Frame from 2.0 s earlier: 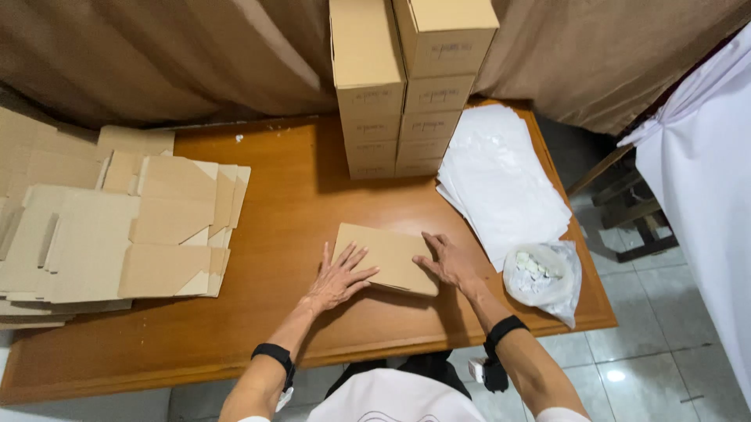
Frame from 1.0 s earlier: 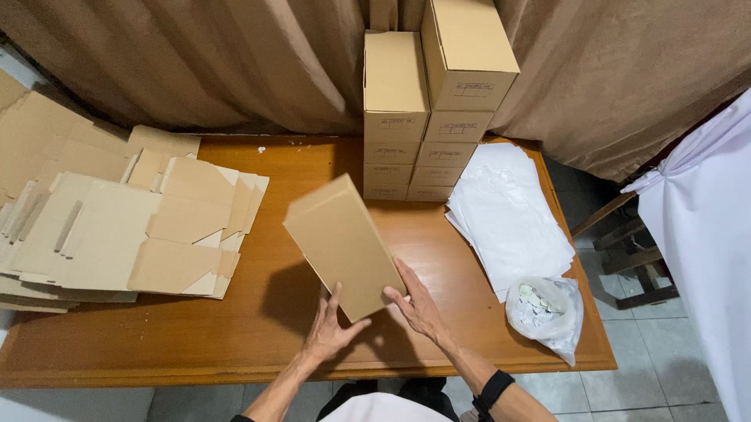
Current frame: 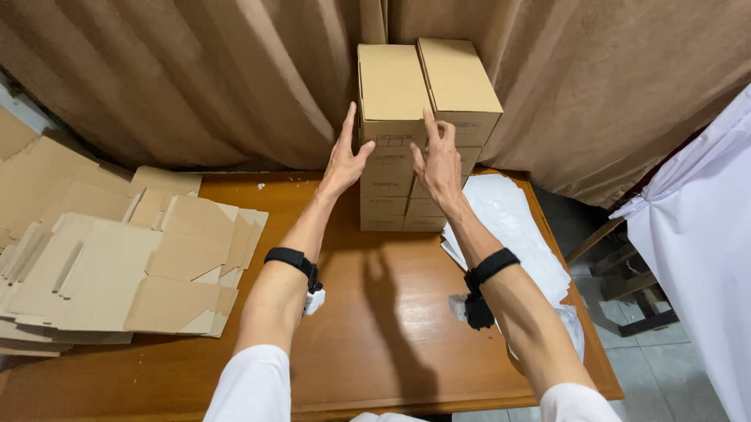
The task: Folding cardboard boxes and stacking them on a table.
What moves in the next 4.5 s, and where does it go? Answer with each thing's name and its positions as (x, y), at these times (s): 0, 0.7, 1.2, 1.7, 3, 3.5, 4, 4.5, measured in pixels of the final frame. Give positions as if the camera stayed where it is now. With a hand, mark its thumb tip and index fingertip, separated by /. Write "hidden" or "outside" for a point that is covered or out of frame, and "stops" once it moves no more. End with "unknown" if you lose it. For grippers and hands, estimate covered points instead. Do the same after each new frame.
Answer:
folded brown cardboard box: (393, 94) (386, 90) (359, 128) (359, 128) (359, 128) (359, 128) (359, 128) hidden
brown cardboard box with tabbed lid: (153, 267) (153, 267) (153, 267) (127, 300) (315, 317) (350, 308) (369, 313) (370, 308)
left hand: (372, 143)/(355, 103) (365, 146)/(353, 124) (310, 223)/(291, 207) (200, 340)/(148, 322) (288, 353)/(281, 334) (299, 324)/(300, 331) (302, 299)/(319, 295) (315, 298)/(309, 299)
right hand: (413, 142)/(432, 103) (420, 132)/(415, 114) (402, 197)/(397, 182) (366, 275)/(357, 259) (385, 332)/(373, 303) (399, 330)/(379, 296) (387, 287)/(384, 263) (380, 276)/(377, 264)

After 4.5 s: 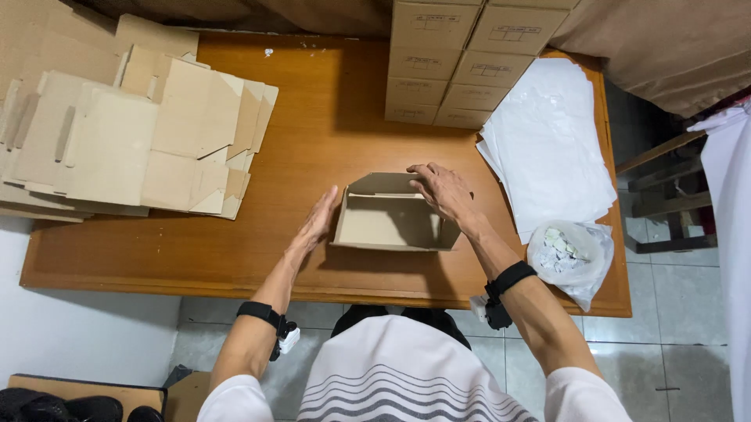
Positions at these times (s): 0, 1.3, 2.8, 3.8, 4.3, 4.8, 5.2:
left hand: (338, 196)/(331, 195) (317, 181)/(317, 173) (367, 214)/(363, 196) (369, 204)/(342, 176) (372, 206)/(359, 195) (381, 213)/(353, 177) (346, 188)/(344, 191)
right hand: (412, 183)/(411, 169) (437, 213)/(461, 205) (434, 198)/(437, 159) (435, 200)/(453, 178) (440, 197)/(454, 185) (432, 208)/(454, 185) (463, 188)/(457, 202)

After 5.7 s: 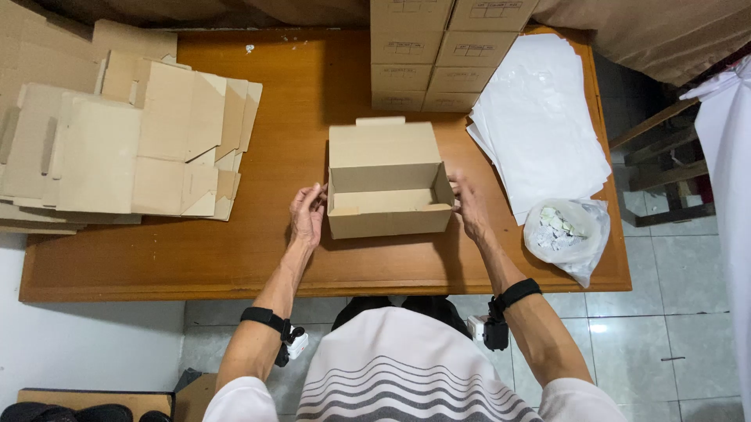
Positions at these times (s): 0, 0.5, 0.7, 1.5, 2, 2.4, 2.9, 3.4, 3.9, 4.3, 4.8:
brown cardboard box with tabbed lid: (387, 188) (386, 193) (391, 193) (379, 198) (377, 196) (378, 197) (375, 193) (383, 194) (358, 198) (395, 199) (395, 204)
white wrapping paper sheet: (541, 123) (541, 123) (541, 123) (547, 125) (545, 125) (538, 130) (538, 128) (512, 137) (408, 179) (391, 192) (395, 198)
left hand: (313, 186)/(314, 193) (341, 210)/(333, 200) (345, 210)/(337, 198) (334, 205)/(316, 199) (330, 204)/(316, 198) (331, 203)/(316, 199) (330, 202)/(317, 197) (328, 199)/(322, 195) (341, 207)/(339, 199) (344, 197)/(331, 184) (365, 196)/(367, 181)
right hand: (464, 173)/(447, 181) (443, 201)/(452, 189) (448, 201)/(454, 192) (491, 206)/(512, 181) (490, 204)/(506, 194) (495, 203)/(505, 201) (495, 201)/(503, 207) (482, 177)/(486, 178) (371, 225)/(373, 218) (368, 238)/(376, 226) (390, 236)/(393, 223)

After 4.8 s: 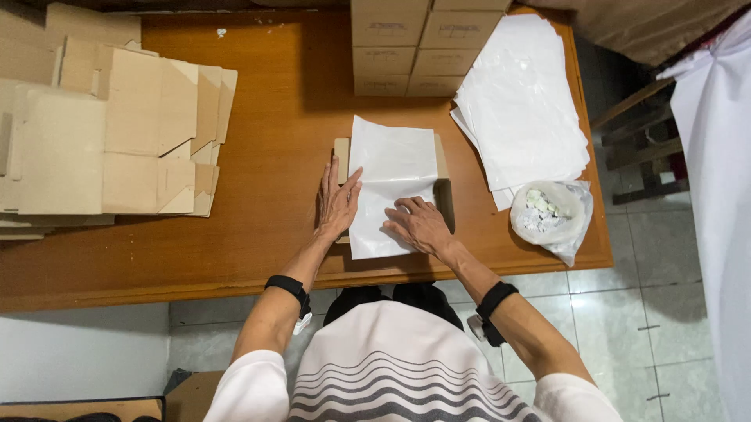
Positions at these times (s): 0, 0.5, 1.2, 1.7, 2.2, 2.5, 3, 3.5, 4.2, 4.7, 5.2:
white wrapping paper sheet: (392, 188) (396, 193) (390, 184) (386, 180) (383, 188) (386, 189) (389, 188) (388, 187) (394, 211) stops
small white sachet: hidden hidden hidden hidden hidden (537, 219) (390, 231) (390, 231) hidden hidden hidden
left hand: (360, 186)/(361, 170) (350, 184)/(356, 175) (361, 195)/(354, 185) (364, 205)/(359, 188) (356, 202)/(357, 176) (354, 204)/(355, 175) (358, 203)/(361, 185) (359, 216)/(366, 211) (374, 227)/(374, 213) (361, 213)/(363, 200) (342, 226)/(341, 208)
right hand: (387, 226)/(390, 212) (414, 198)/(409, 178) (389, 232)/(386, 214) (410, 213)/(415, 210) (536, 230)/(535, 223) (530, 223)/(533, 219) (426, 191)/(430, 185) (416, 192)/(426, 172) (429, 213)/(424, 184) (429, 206)/(434, 192) (453, 224)/(452, 206)

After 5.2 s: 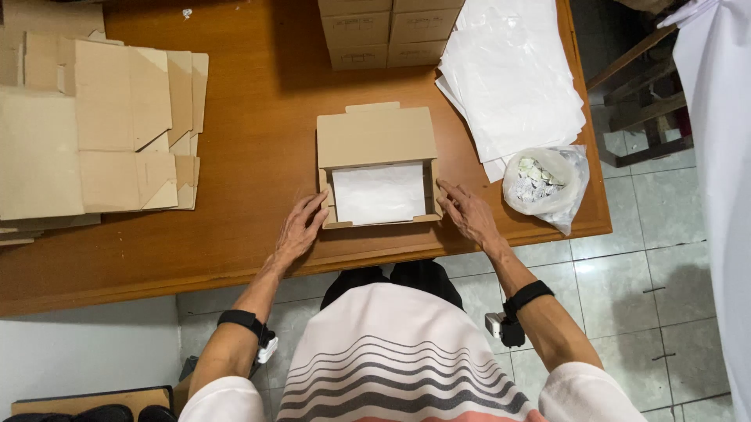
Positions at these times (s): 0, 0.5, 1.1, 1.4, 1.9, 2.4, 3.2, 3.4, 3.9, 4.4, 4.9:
brown cardboard box with tabbed lid: (378, 169) (379, 167) (378, 166) (377, 171) (379, 190) (381, 189) (379, 188) (376, 187) (350, 166) (318, 134) (314, 132)
left hand: (326, 210)/(325, 191) (336, 223)/(328, 192) (331, 222)/(323, 192) (327, 222)/(318, 192) (333, 231)/(328, 194) (368, 232)/(370, 195) (363, 227)/(371, 202) (359, 225)/(373, 207) (315, 187)/(330, 169) (309, 201)/(311, 173) (321, 194)/(307, 175)
right hand: (441, 199)/(440, 180) (441, 201)/(438, 185) (436, 158)/(437, 145) (433, 163)/(436, 152) (428, 177)/(426, 168) (401, 229)/(398, 192) (404, 226)/(399, 196) (407, 206)/(408, 178) (396, 206)/(397, 170) (358, 182)/(349, 155) (343, 183)/(342, 157)

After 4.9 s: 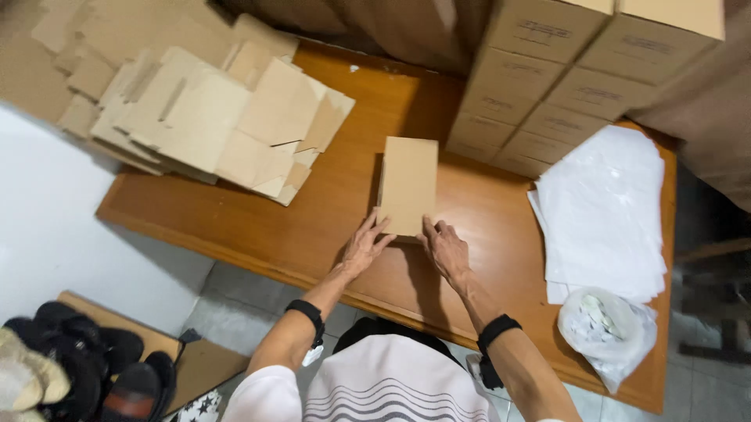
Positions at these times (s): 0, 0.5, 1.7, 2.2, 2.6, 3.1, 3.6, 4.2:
brown cardboard box with tabbed lid: (408, 186) (407, 171) (441, 108) (439, 108) (439, 107) (441, 99) stops
left hand: (394, 237)/(388, 217) (393, 217)/(390, 197) (414, 137)/(416, 125) (416, 140)/(419, 124) (412, 136)/(413, 116) (310, 161)/(293, 136) (308, 190)/(291, 164) (236, 183)/(215, 199)
right hand: (417, 236)/(425, 215) (420, 226)/(415, 204) (419, 147)/(432, 129) (422, 152)/(435, 126) (421, 157)/(433, 129) (384, 200)/(386, 175) (377, 215)/(380, 194) (345, 189)/(352, 171)

